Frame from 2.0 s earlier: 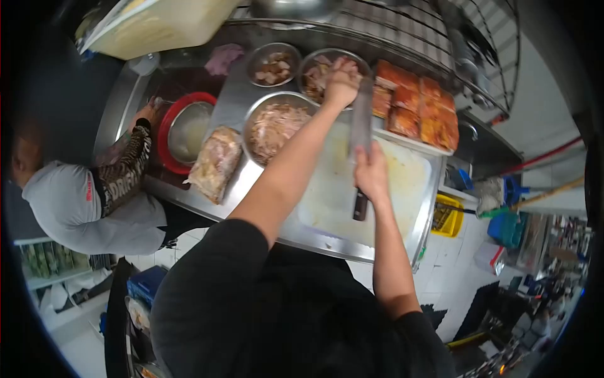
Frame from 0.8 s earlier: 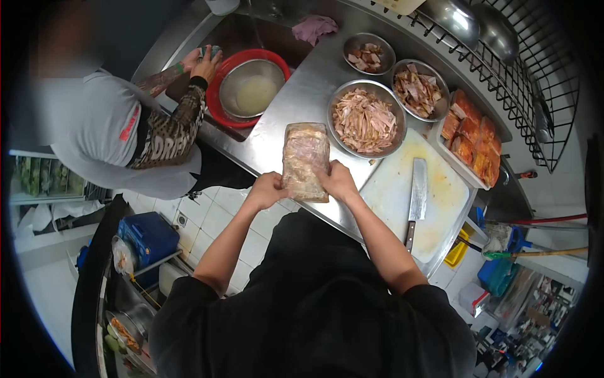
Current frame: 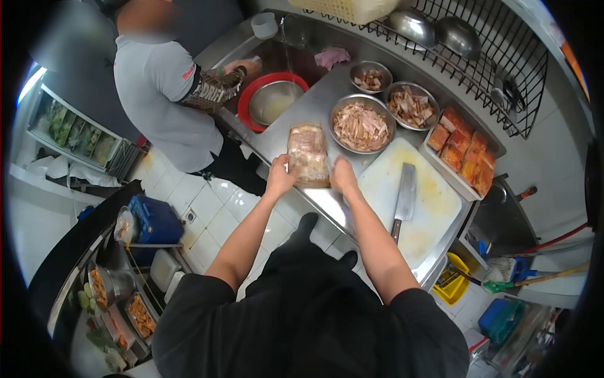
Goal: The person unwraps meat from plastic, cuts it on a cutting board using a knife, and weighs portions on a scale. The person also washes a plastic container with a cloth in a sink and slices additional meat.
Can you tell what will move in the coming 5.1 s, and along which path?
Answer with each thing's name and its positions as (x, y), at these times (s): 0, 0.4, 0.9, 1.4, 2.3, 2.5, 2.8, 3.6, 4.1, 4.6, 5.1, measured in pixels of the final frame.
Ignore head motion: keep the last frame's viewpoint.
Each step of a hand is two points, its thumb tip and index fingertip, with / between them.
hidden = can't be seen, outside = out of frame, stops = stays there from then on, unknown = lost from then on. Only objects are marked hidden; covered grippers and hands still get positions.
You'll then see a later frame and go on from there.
slab of orange-skinned pork belly: (308, 156) (301, 149) (286, 132) (291, 143) (409, 202) (385, 207) (380, 195) (461, 197) (432, 184) (418, 167) (398, 212)
clear plastic wrap: (308, 158) (303, 152) (285, 140) (294, 150) (392, 198) (379, 204) (374, 197) (449, 202) (425, 220) (452, 214) (478, 222)
left hand: (298, 168)/(290, 157) (298, 156)/(288, 143) (260, 133)/(259, 132) (290, 143)/(289, 148) (356, 158)/(363, 154) (361, 175)/(381, 178) (360, 163)/(380, 165) (430, 175)/(446, 175) (408, 164)/(430, 168) (400, 142)/(422, 150) (391, 180)/(405, 207)
right hand: (334, 171)/(335, 166) (320, 155)/(324, 161) (296, 157)/(302, 156) (302, 153)/(312, 149) (404, 218)/(413, 191) (394, 196)/(404, 180) (396, 198)/(394, 205) (465, 235)/(458, 232) (445, 234)/(423, 233) (481, 273)/(475, 270) (537, 242)/(535, 230)

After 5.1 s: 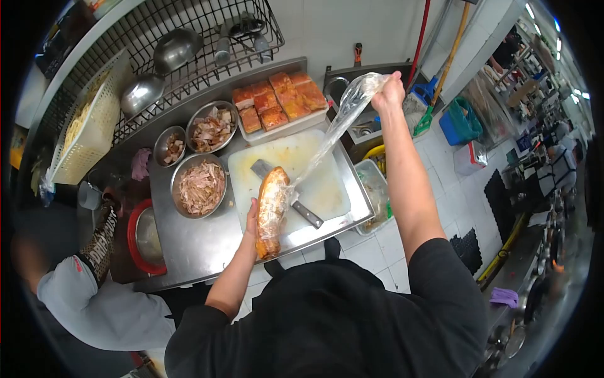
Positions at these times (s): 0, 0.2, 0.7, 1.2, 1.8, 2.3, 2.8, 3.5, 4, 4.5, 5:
cleaver with dark handle: (292, 199) (292, 199) (292, 199) (292, 199) (294, 195) (371, 189) (332, 183) (344, 171) (337, 180) (324, 167) (321, 163)
slab of orange-skinned pork belly: (272, 213) (267, 214) (270, 182) (272, 177) (275, 175) (272, 174) (275, 178) (302, 198) stops
clear plastic wrap: (332, 134) (341, 136) (398, 158) (401, 190) (374, 188) stops
left hand: (248, 197)/(280, 196) (240, 193)/(282, 196) (275, 188)/(269, 162) (279, 166)/(261, 159) (289, 197)/(275, 155) (285, 193)/(269, 156) (289, 192)/(269, 161) (314, 216)/(305, 180) (322, 176)/(319, 172) stops
right hand: (398, 72)/(385, 69) (414, 67)/(404, 65) (499, 100)/(497, 100) (432, 155)/(424, 160) (300, 214)/(306, 204) (382, 210)/(384, 207) (347, 201)/(353, 203) (361, 194)/(364, 190) (361, 198)/(360, 194) (345, 183)/(344, 180) (339, 180)/(338, 179)

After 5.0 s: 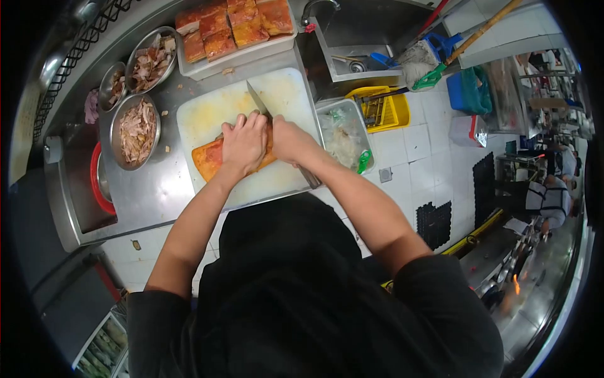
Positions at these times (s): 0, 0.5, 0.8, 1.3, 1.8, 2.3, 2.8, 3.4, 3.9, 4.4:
cleaver with dark handle: (265, 112) (274, 129) (297, 127) (314, 132) (296, 153) (276, 146) (277, 150) (262, 163) (302, 156) (295, 171)
slab of orange-skinned pork belly: (235, 153) (235, 153) (237, 151) (204, 118) stops
end slice of pork belly: hidden (275, 121) (275, 121) (278, 126) (270, 148) (267, 150) (263, 155) (258, 158) stops
small pork trimming: hidden hidden hidden hidden hidden hidden hidden (251, 164) (267, 143) (264, 138)
left hand: (264, 132)/(262, 125) (264, 131)/(262, 123) (273, 166)/(270, 143) (273, 123)/(281, 114) (260, 143)/(262, 136) (256, 148)/(260, 141) (251, 152)/(253, 148) (248, 174)/(246, 166) (253, 146)/(248, 134) (267, 148)/(264, 133)
right hand: (281, 143)/(282, 139) (292, 165)/(291, 156) (307, 159)/(312, 149) (320, 158)/(327, 148) (313, 179)/(316, 173) (298, 165)/(303, 162) (302, 174)/(302, 167) (282, 194)/(286, 184) (309, 176)/(312, 172) (303, 190)/(299, 183)

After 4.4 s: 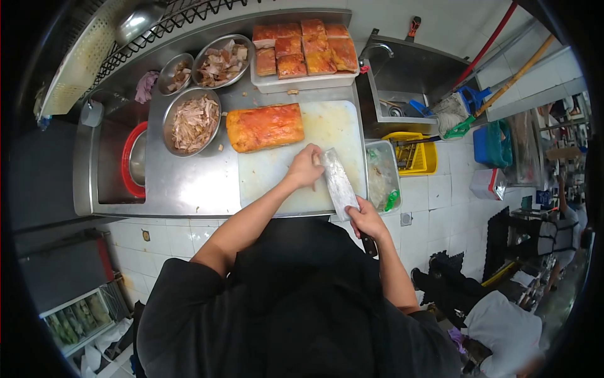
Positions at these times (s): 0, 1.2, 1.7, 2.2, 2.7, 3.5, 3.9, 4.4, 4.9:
cleaver with dark handle: (342, 191) (343, 178) (331, 178) (314, 173) (311, 175) (306, 171) (341, 172) (371, 185) (319, 185)
end slice of pork belly: (314, 172) (322, 183) (317, 187) (318, 190) (314, 184) (313, 180) (317, 182) (335, 178) (302, 169)
left hand: (320, 167)/(318, 153) (313, 186)/(320, 176) (309, 193)/(315, 188) (308, 191)/(315, 186) (304, 188)/(311, 184) (303, 185)/(307, 181) (306, 178)/(308, 172) (328, 188)/(322, 163) (304, 176)/(305, 158)
right hand: (346, 209)/(343, 203) (348, 200)/(354, 199) (347, 204)/(352, 199) (333, 204)/(336, 198) (327, 207)/(330, 200) (325, 201)/(325, 194) (345, 184)/(345, 180) (371, 196)/(369, 191) (325, 199)/(321, 189)

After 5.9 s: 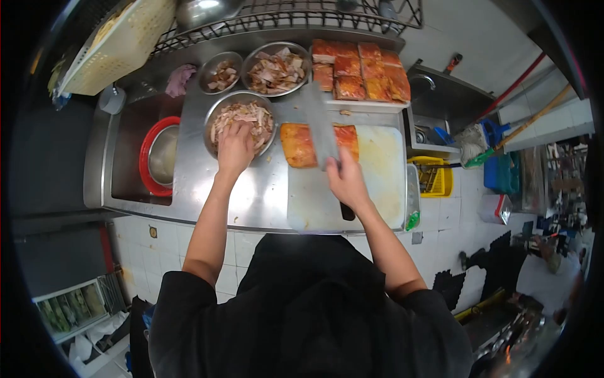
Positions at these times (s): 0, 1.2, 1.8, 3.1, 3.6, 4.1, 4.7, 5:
cleaver with dark handle: (324, 135) (384, 187) (376, 191) (368, 182) (369, 183) (365, 174) (361, 184) (360, 184)
slab of orange-skinned pork belly: (316, 146) (340, 178) (341, 173) (354, 179) stops
left hand: (249, 139)/(253, 131) (332, 203)/(345, 170) (318, 191)/(345, 174) (351, 209)/(352, 166) (350, 205)/(354, 166) (347, 203)/(353, 163) (378, 166)/(381, 142) (391, 165)/(394, 149)
right hand: (329, 161)/(335, 155) (389, 213)/(393, 211) (403, 206)/(405, 202) (376, 223)/(379, 218) (377, 224)/(380, 220) (376, 205)/(377, 202) (362, 206)/(366, 202) (363, 198)/(365, 197)

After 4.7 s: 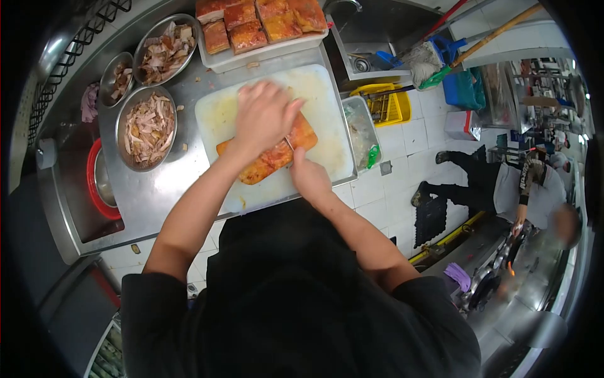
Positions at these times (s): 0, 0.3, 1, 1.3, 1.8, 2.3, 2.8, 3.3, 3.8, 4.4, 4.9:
cleaver with dark handle: (288, 142) (286, 142) (287, 142) (285, 138) (289, 142) (289, 133) (283, 134) (280, 131) (313, 165) (264, 149) (262, 153)
left hand: (296, 119)/(294, 88) (316, 111)/(318, 90) (276, 174)/(255, 124) (278, 161)/(255, 117) (325, 111)/(337, 89) (278, 173)/(256, 120) (269, 168)/(247, 123) (270, 169)/(248, 125) (274, 166)/(247, 124) (266, 171)/(247, 135) (266, 170)/(247, 136)
right hand: (296, 166)/(300, 160) (293, 157)/(297, 155) (299, 176)/(311, 176) (298, 170)/(310, 171) (297, 165)/(310, 166) (302, 164)/(312, 164) (301, 165)/(312, 164) (299, 165)/(309, 161) (343, 212)/(349, 203) (298, 189)/(296, 181) (291, 190)/(294, 183)

